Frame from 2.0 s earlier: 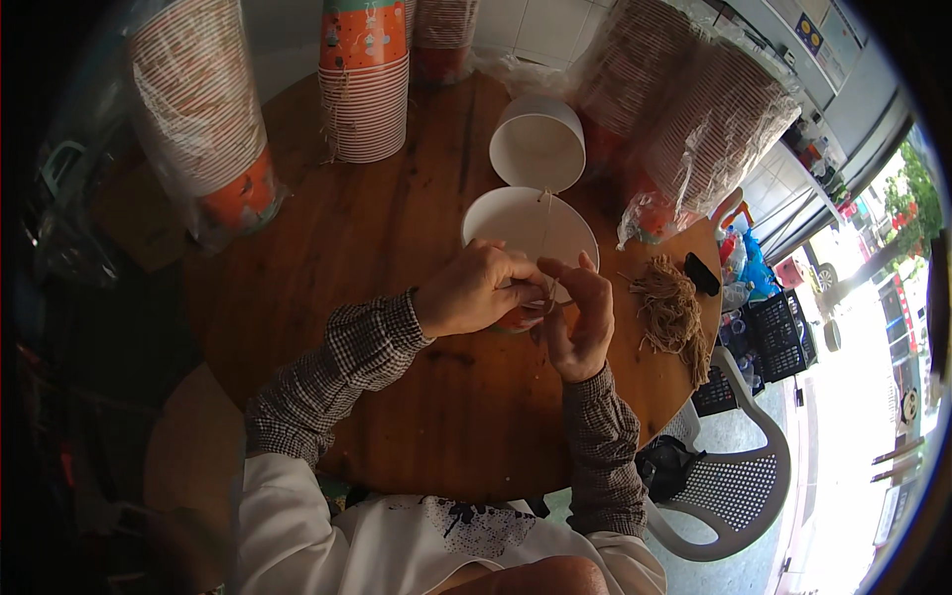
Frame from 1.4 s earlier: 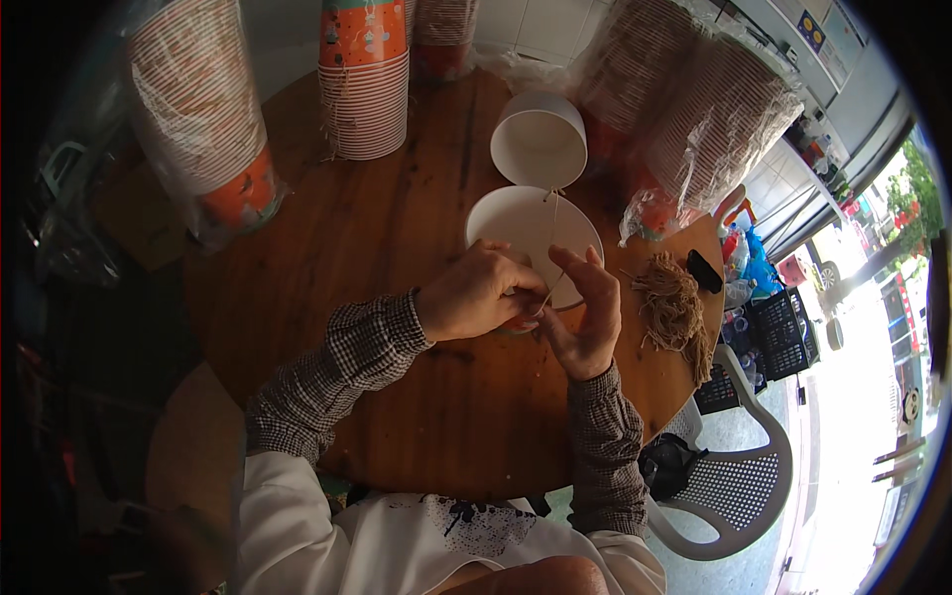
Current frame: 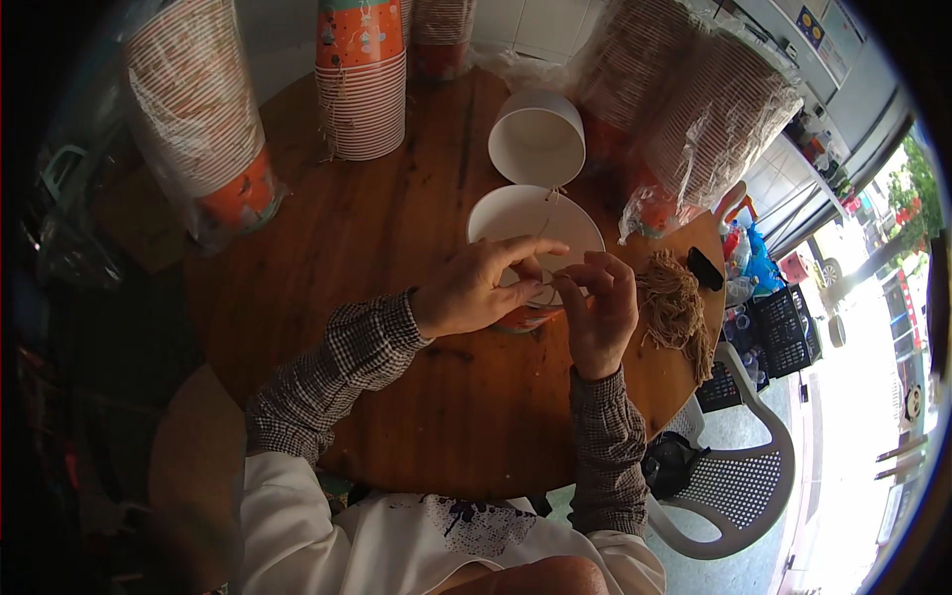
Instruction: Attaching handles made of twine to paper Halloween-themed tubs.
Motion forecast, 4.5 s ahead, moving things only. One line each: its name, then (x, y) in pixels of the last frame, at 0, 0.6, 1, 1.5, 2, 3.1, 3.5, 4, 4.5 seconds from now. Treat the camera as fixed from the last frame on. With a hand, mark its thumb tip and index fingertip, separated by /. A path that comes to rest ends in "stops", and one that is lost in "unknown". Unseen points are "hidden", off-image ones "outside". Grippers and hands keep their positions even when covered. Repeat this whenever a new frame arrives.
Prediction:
piece of twine: (546, 265) (545, 261) (547, 256) (543, 246) (556, 243) (557, 255) stops
left hand: (540, 291)/(570, 252) (527, 284)/(525, 274) (538, 292)/(542, 285) (542, 270)/(545, 271) (553, 288)/(561, 274) (542, 272)/(542, 263) (542, 277)/(546, 265) (544, 276)/(549, 281) (549, 285)/(552, 284)
right hand: (562, 285)/(588, 255) (577, 282)/(588, 269) (578, 282)/(587, 274) (546, 306)/(551, 294) (557, 289)/(564, 280) (556, 289)/(563, 286) (558, 285)/(563, 282) (553, 287)/(559, 281) (562, 285)/(564, 283)

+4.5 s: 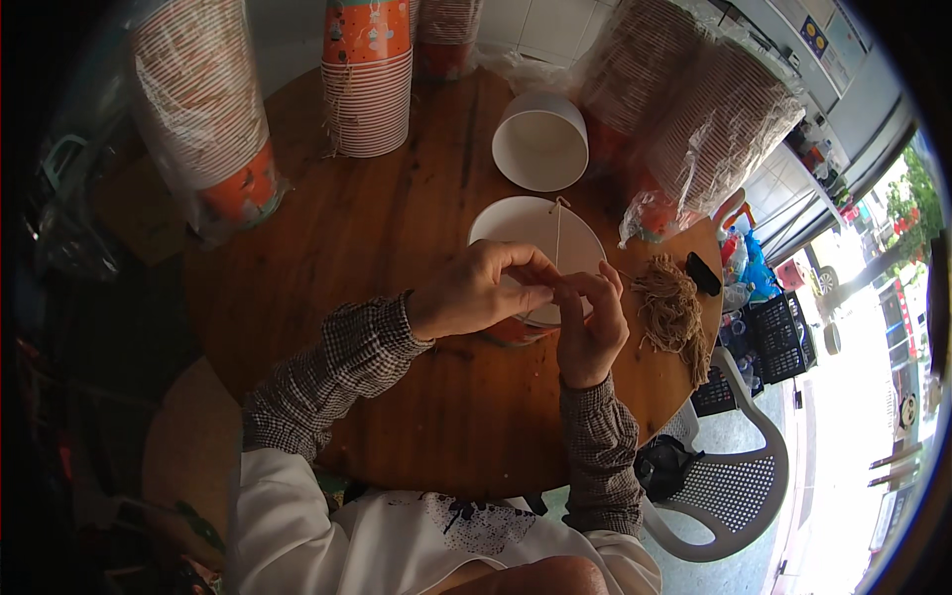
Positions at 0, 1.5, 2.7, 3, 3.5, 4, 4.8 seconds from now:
orange Halloween paper tub: (537, 256) (540, 256) (557, 264) (557, 268) (558, 260) (501, 210) outside
piece of twine: (558, 256) (560, 259) (606, 265) (607, 269) (610, 272) (493, 251) hidden
left hand: (552, 286)/(555, 285) (560, 313)/(555, 294) (545, 319)/(545, 315) (553, 330)/(547, 320) (555, 324)/(547, 320) (484, 238)/(487, 228) (341, 17)/(342, 20)
right hand: (564, 286)/(566, 284) (573, 288)/(577, 279) (627, 256)/(631, 247) (624, 263)/(630, 254) (636, 260)/(641, 255) (519, 297)/(516, 269) (530, 289)/(529, 271)

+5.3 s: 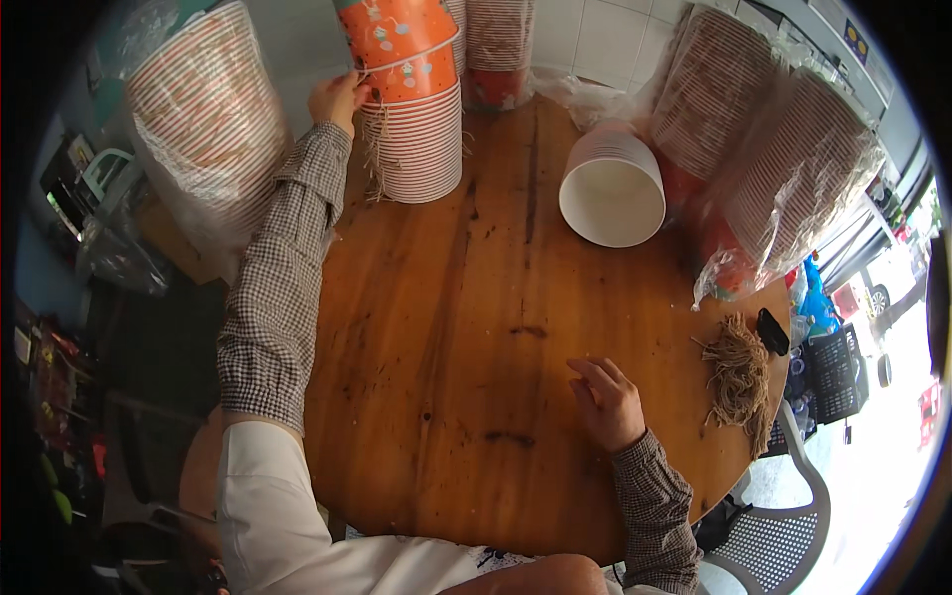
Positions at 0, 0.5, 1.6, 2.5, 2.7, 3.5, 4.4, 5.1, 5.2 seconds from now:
orange Halloween paper tub: (396, 27) (414, 48) stops
left hand: (363, 66)/(362, 73) (410, 21)/outside (610, 338)/(615, 329) (625, 347)/(619, 343) (619, 343)/(620, 335) outside (688, 366)/(705, 334) (705, 350)/(737, 343) (679, 325)/(699, 307)
right hand: (583, 380)/(579, 362) (578, 380)/(576, 365) (695, 332)/(699, 328) (633, 353)/(635, 344) (634, 351)/(635, 340) (654, 339)/(658, 334) (697, 337)/(696, 332) (609, 493)/(614, 472) (693, 372)/(699, 352)

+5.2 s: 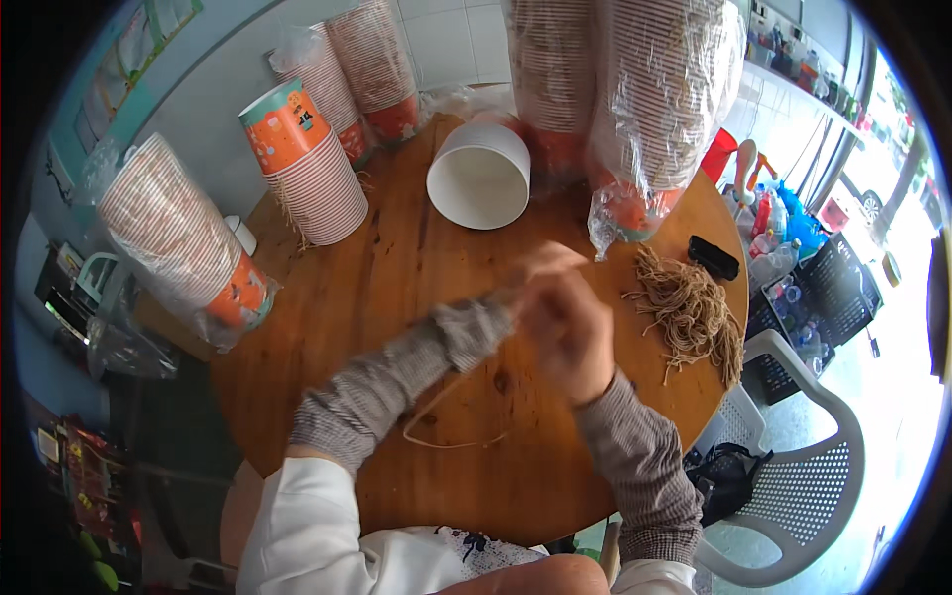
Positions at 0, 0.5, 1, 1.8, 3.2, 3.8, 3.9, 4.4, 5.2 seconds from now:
orange Halloween paper tub: (478, 183) (478, 181) (471, 179) (408, 305) (436, 276) (446, 269) (451, 279) (442, 277) (426, 280)
piece of twine: (419, 421) (503, 373) (496, 380) (505, 362) hidden (434, 347) (432, 347) (424, 344) (411, 340)
left hand: (563, 275)/(577, 250) (439, 178)/(426, 173) (423, 178)/(414, 171) (355, 289)/(348, 259) (432, 350)/(442, 338) (426, 338)/(426, 331) (429, 345)/(430, 317) (406, 333)/(412, 312) (380, 308)/(391, 293)
right hand: (539, 316)/(526, 292) (588, 269)/(586, 268) (578, 270)/(577, 267) (550, 270)/(549, 273) (443, 351)/(442, 347) (451, 350)/(449, 344) (460, 338)/(458, 333) (453, 335)/(453, 329) (432, 359)/(429, 352)

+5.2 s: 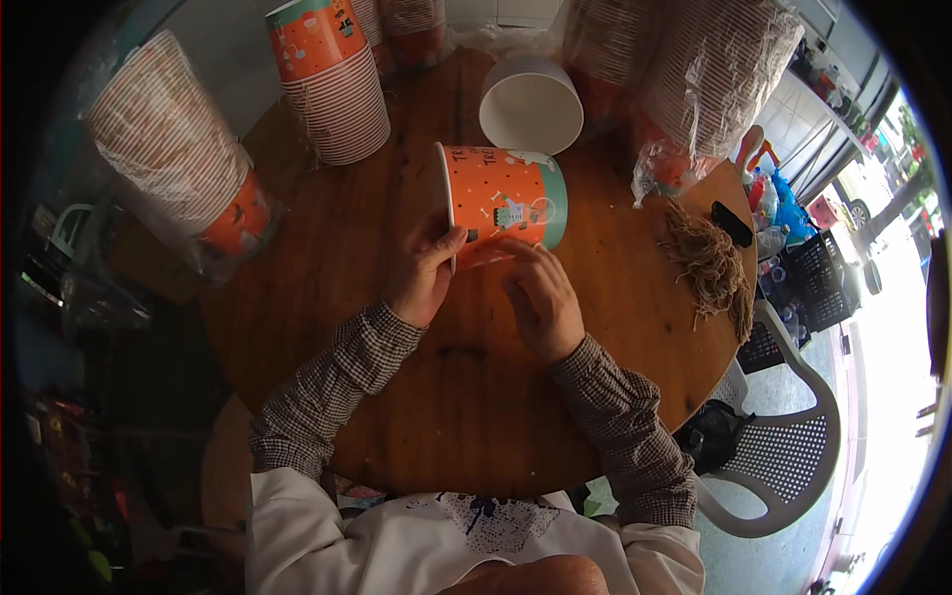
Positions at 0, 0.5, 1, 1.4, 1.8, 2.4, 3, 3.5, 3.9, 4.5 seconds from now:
orange Halloween paper tub: (501, 204) (532, 210) (532, 212) (529, 210) (530, 209) (533, 213) (541, 216) (542, 208) (508, 204) (488, 207)
piece of twine: (491, 260) (494, 274) (497, 275) (497, 274) (497, 275) (496, 280) (499, 278) (505, 286) (510, 283) (509, 280)
left hand: (460, 224)/(468, 211) (490, 244)/(494, 242) (492, 250)/(497, 247) (497, 259)/(499, 256) (498, 255)/(500, 256) (490, 239)/(492, 245) (495, 247)/(497, 250) (487, 239)/(490, 246) (492, 244)/(494, 249) (493, 246)/(494, 245)
right hand: (511, 283)/(512, 275) (472, 339)/(463, 318) (468, 339)/(462, 322) (477, 337)/(471, 319) (478, 330)/(474, 315) (477, 332)/(477, 324) (473, 335)/(473, 325) (479, 338)/(479, 323) (521, 273)/(526, 267) (522, 272)/(527, 268)

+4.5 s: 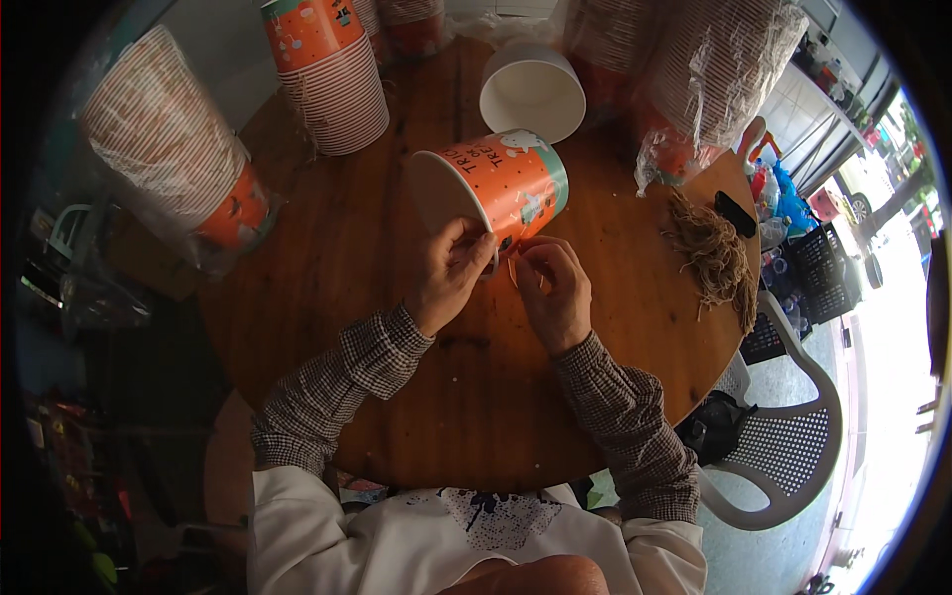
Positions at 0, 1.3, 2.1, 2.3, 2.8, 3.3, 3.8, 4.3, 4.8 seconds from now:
orange Halloween paper tub: (489, 195) (465, 192) (482, 194) (490, 191) (500, 195) stops
piece of twine: (512, 269) (504, 257) (520, 257) (530, 238) (516, 274) (515, 248) (524, 268) (517, 273) (524, 268)
left hand: (495, 235)/(495, 234) (495, 253)/(499, 236) (508, 270)/(512, 259) (494, 250)/(498, 251) (503, 258)/(506, 253) (504, 255)/(508, 252) (518, 272)/(524, 269) (507, 256)/(511, 253) (516, 267)/(518, 258)
right hand: (524, 262)/(529, 257) (516, 273)/(516, 260) (538, 257)/(540, 247) (568, 239)/(569, 225) (533, 267)/(538, 252) (554, 265)/(555, 256) (533, 268)/(536, 255) (531, 272)/(535, 263) (534, 273)/(540, 264)

